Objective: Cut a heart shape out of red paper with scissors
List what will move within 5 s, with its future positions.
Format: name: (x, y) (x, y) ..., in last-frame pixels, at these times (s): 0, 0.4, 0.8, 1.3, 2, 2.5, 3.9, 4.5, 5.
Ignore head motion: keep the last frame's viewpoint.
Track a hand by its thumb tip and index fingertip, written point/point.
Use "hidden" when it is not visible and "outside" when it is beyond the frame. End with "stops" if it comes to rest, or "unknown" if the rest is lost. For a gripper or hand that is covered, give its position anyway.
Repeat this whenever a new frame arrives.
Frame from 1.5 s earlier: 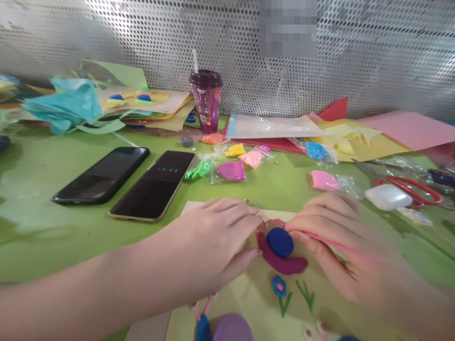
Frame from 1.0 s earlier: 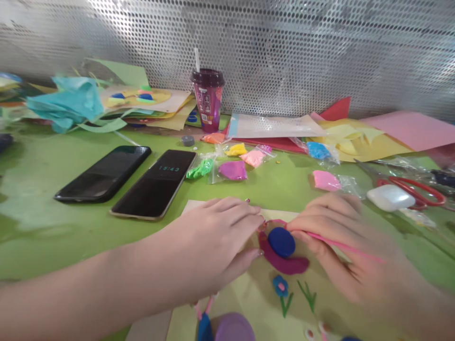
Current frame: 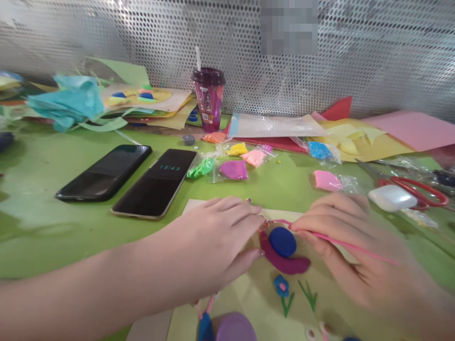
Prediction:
thin pink plastic sculpting tool: (336, 242) (334, 245) (335, 245) (333, 243) (334, 242) (333, 244) (337, 245) (337, 232) (333, 227)
right hand: (311, 230)/(297, 242) (308, 232)/(295, 244) (306, 229)/(293, 241) (305, 231)/(294, 243) (305, 231)/(293, 240) (302, 232)/(293, 242) (307, 232)/(295, 243) (312, 224)/(298, 232) (311, 222)/(300, 228)

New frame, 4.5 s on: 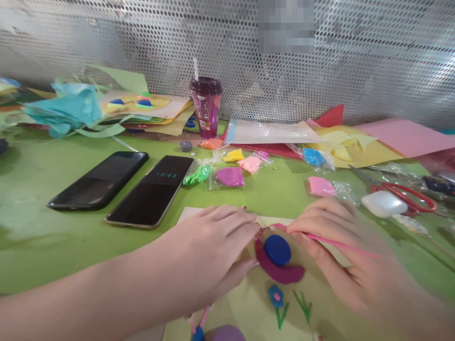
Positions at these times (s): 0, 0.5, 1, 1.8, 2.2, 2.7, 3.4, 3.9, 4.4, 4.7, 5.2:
thin pink plastic sculpting tool: (328, 242) (325, 236) (312, 222) (309, 218) (309, 222) (305, 221) (334, 193) (335, 196) (336, 194) (335, 194) (342, 193)
left hand: (260, 260)/(263, 234) (258, 258)/(267, 231) (259, 250)/(269, 222) (250, 246)/(263, 222) (252, 253)/(264, 222) (254, 250)/(266, 221) (256, 232)/(270, 215) (255, 229)/(279, 227) (252, 221)/(263, 216) (251, 220)/(267, 215) (250, 221)/(263, 218)
right hand: (304, 233)/(291, 241) (304, 231)/(293, 237) (308, 221)/(295, 228) (299, 224)/(290, 226) (297, 225)/(289, 228) (297, 223)/(287, 229) (313, 196)/(307, 201) (318, 199)/(314, 204) (311, 194)/(309, 202) (313, 192)/(310, 201) (320, 196)/(318, 203)

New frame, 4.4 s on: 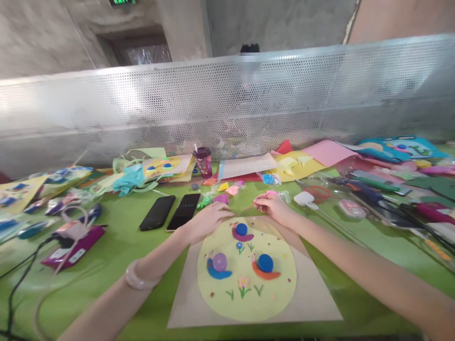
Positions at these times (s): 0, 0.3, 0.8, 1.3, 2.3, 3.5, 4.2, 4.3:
left hand: (229, 218)/(236, 216) (228, 217)/(237, 214) (227, 217)/(236, 217) (217, 206)/(216, 192) (219, 213)/(234, 214) (215, 211)/(223, 212) (210, 207)/(218, 208) (210, 207)/(219, 208)

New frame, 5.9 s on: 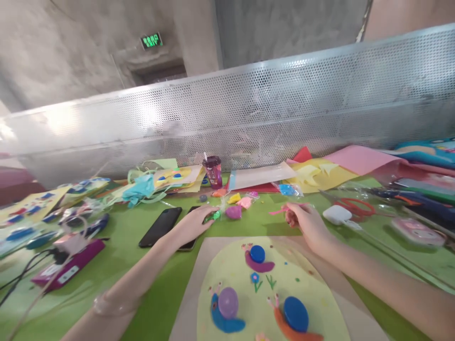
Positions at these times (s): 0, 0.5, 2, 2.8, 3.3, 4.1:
thin pink plastic sculpting tool: (284, 209) (285, 209) (280, 213) (280, 214) stops
left hand: (214, 218)/(219, 208) (217, 224)/(230, 218) (228, 233)/(242, 232) (220, 230)/(236, 233) stops
right hand: (286, 203)/(282, 210) (288, 201)/(288, 213) (282, 207)/(280, 217) (280, 208)/(281, 220) (278, 208)/(279, 221) (278, 207)/(277, 221)

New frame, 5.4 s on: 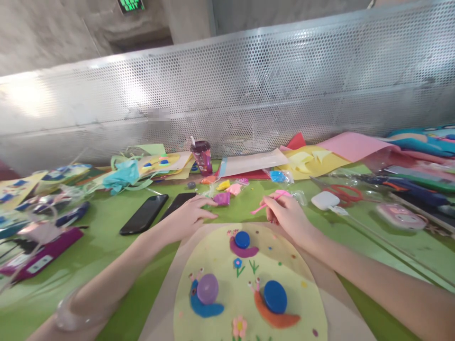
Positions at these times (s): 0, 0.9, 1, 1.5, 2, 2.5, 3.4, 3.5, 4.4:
left hand: (199, 215)/(217, 219) (200, 215)/(212, 222) (200, 215)/(212, 222) (213, 218)/(224, 221) (216, 220)/(225, 221) (213, 219)/(219, 224) (203, 216)/(219, 220) stops

